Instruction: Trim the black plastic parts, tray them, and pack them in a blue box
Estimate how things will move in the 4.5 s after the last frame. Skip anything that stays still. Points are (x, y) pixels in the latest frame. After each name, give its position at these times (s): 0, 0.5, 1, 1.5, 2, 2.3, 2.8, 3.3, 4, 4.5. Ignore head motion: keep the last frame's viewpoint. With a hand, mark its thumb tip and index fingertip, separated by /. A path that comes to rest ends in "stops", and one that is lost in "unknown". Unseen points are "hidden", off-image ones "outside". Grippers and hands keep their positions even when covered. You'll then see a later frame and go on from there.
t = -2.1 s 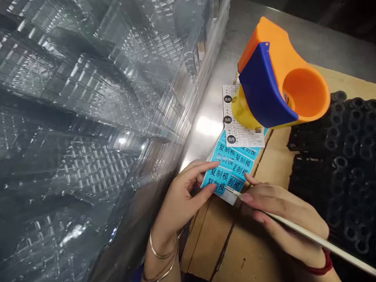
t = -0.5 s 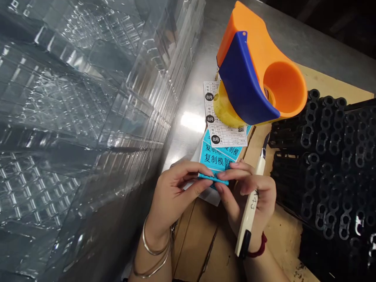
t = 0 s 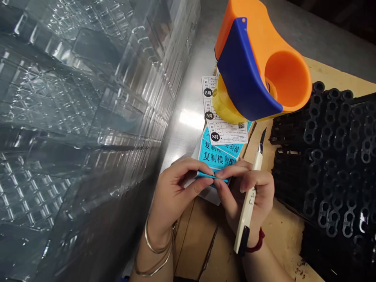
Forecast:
cream-handled craft knife: (250, 197) (249, 198) (252, 203) (271, 215) hidden hidden hidden hidden hidden hidden
blue sticker sheet: (214, 173) (215, 171) (214, 172) (218, 172) (258, 142) (240, 167) (243, 168) (245, 163) (251, 158) (248, 167)
left hand: (214, 177)/(212, 176) (211, 175)/(212, 177) (197, 167)/(209, 170) (217, 178)/(216, 172) (231, 135)/(223, 137) (220, 125)/(217, 125) (209, 116)/(210, 119) (216, 125)/(211, 122) (232, 140)/(218, 118) (237, 145)/(223, 121)
right hand: (217, 180)/(241, 194) (217, 181)/(239, 196) (225, 178)/(241, 199) (236, 192)/(254, 204) unknown

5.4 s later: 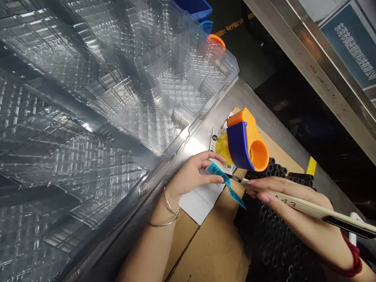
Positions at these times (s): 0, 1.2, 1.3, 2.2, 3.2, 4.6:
cream-handled craft knife: (300, 205) outside outside (260, 149) (264, 147) (337, 186)
blue sticker sheet: (235, 195) (229, 196) (227, 195) (214, 198) (221, 189) (225, 192)
small blue sticker piece: (217, 171) (220, 172) (216, 166) (205, 177) (208, 160) (179, 192)
white printed label sheet: (217, 146) (217, 146) (217, 146) (217, 146) (217, 146) (205, 182)
left hand: (227, 182)/(224, 163) (229, 181)/(225, 168) (227, 174)/(219, 169) (202, 171)/(211, 175) (215, 162)/(210, 155) (198, 190)/(190, 178)
right hand: (256, 194)/(249, 188) (318, 215)/(324, 203) (365, 238)/(364, 222) (234, 159)/(253, 141) (239, 158)/(259, 147) (281, 179)/(310, 176)

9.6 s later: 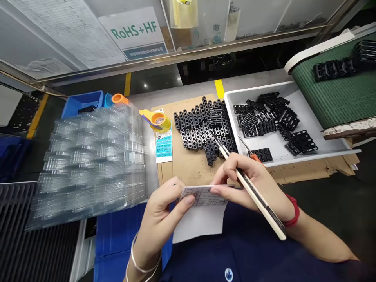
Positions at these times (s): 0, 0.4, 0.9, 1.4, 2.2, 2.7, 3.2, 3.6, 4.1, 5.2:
cream-handled craft knife: (250, 188) (242, 194) (263, 184) (243, 187) (249, 166) (241, 170) (267, 177) (253, 187) (263, 172) (274, 168)
small blue sticker piece: hidden hidden hidden (180, 193) (187, 180) (186, 177) hidden hidden hidden hidden
white printed label sheet: (200, 211) (201, 220) (203, 211) (204, 211) (216, 184) (205, 184) (194, 188) (191, 184) (195, 192) (203, 207)
left hand: (191, 193)/(185, 211) (204, 196)/(203, 205) (195, 188)/(194, 200) (196, 187)/(193, 198) (190, 176)/(187, 159) (188, 182)/(195, 187) (194, 180)/(200, 177) (187, 175)/(195, 169) (193, 182)/(199, 178) (203, 195)/(209, 187)
right hand: (211, 191)/(239, 184) (207, 199)/(232, 193) (216, 181)/(242, 175) (206, 194)/(231, 179) (219, 161)/(236, 159) (214, 163)/(231, 162) (256, 163)/(225, 165) (247, 171)/(241, 185) (257, 156)/(247, 173) (271, 155)/(257, 173)

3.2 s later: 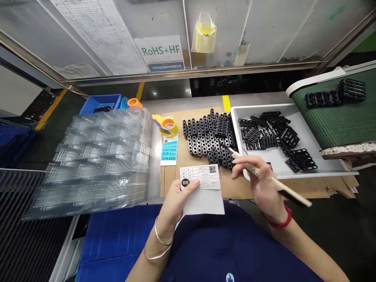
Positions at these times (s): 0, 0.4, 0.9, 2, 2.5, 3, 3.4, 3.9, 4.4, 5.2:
cream-handled craft knife: (271, 179) (258, 188) (268, 175) (278, 172) (279, 175) (277, 176) (273, 179) (264, 178) (277, 166) (358, 233)
white printed label sheet: (201, 189) (199, 185) (202, 192) (209, 206) (211, 209) (212, 212) (215, 215) (225, 220) (205, 188) (196, 173)
left hand: (203, 179)/(206, 179) (197, 175)/(202, 172) (202, 182)/(206, 180) (211, 195)/(215, 189) (213, 198)/(217, 192) (214, 201)/(217, 200) (219, 205)/(222, 206) (229, 216)/(229, 219) (210, 183)/(209, 184) (195, 168)/(197, 168)
right hand: (262, 167)/(234, 167) (254, 174)/(247, 187) (262, 162)/(253, 177) (275, 161)/(262, 177) (274, 163)/(261, 179) (279, 165)/(264, 180) (273, 168)/(259, 181) (268, 170)/(252, 179) (255, 160)/(251, 159) (344, 218)/(338, 217)

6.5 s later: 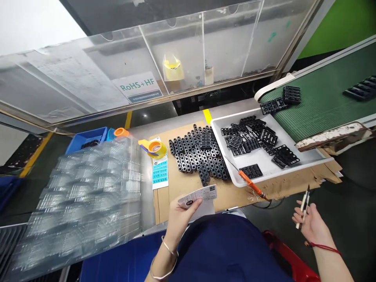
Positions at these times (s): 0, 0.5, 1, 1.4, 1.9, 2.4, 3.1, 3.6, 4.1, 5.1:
cream-handled craft knife: (304, 208) (285, 201) (264, 182) (264, 182) (264, 182) (264, 182) (264, 182) (264, 182) hidden hidden
small blue sticker piece: hidden (188, 201) hidden hidden hidden hidden (198, 221) hidden hidden hidden
white printed label sheet: (199, 201) (196, 210) (208, 222) (217, 223) (210, 228) (209, 229) (210, 234) (235, 224) (252, 208) (262, 206)
left hand: (202, 199)/(200, 199) (197, 208)/(200, 208) (199, 215)/(205, 214) (207, 218)/(209, 217) (194, 225)/(208, 235) unknown
right hand: (303, 198)/(299, 203) (285, 192)/(289, 196) (292, 176)/(297, 178) (242, 210)/(244, 191) (219, 218)/(213, 212) (220, 220)/(217, 207) (233, 234)/(227, 233) (256, 226)/(248, 231) (273, 211)/(265, 209) (257, 184)/(252, 176)

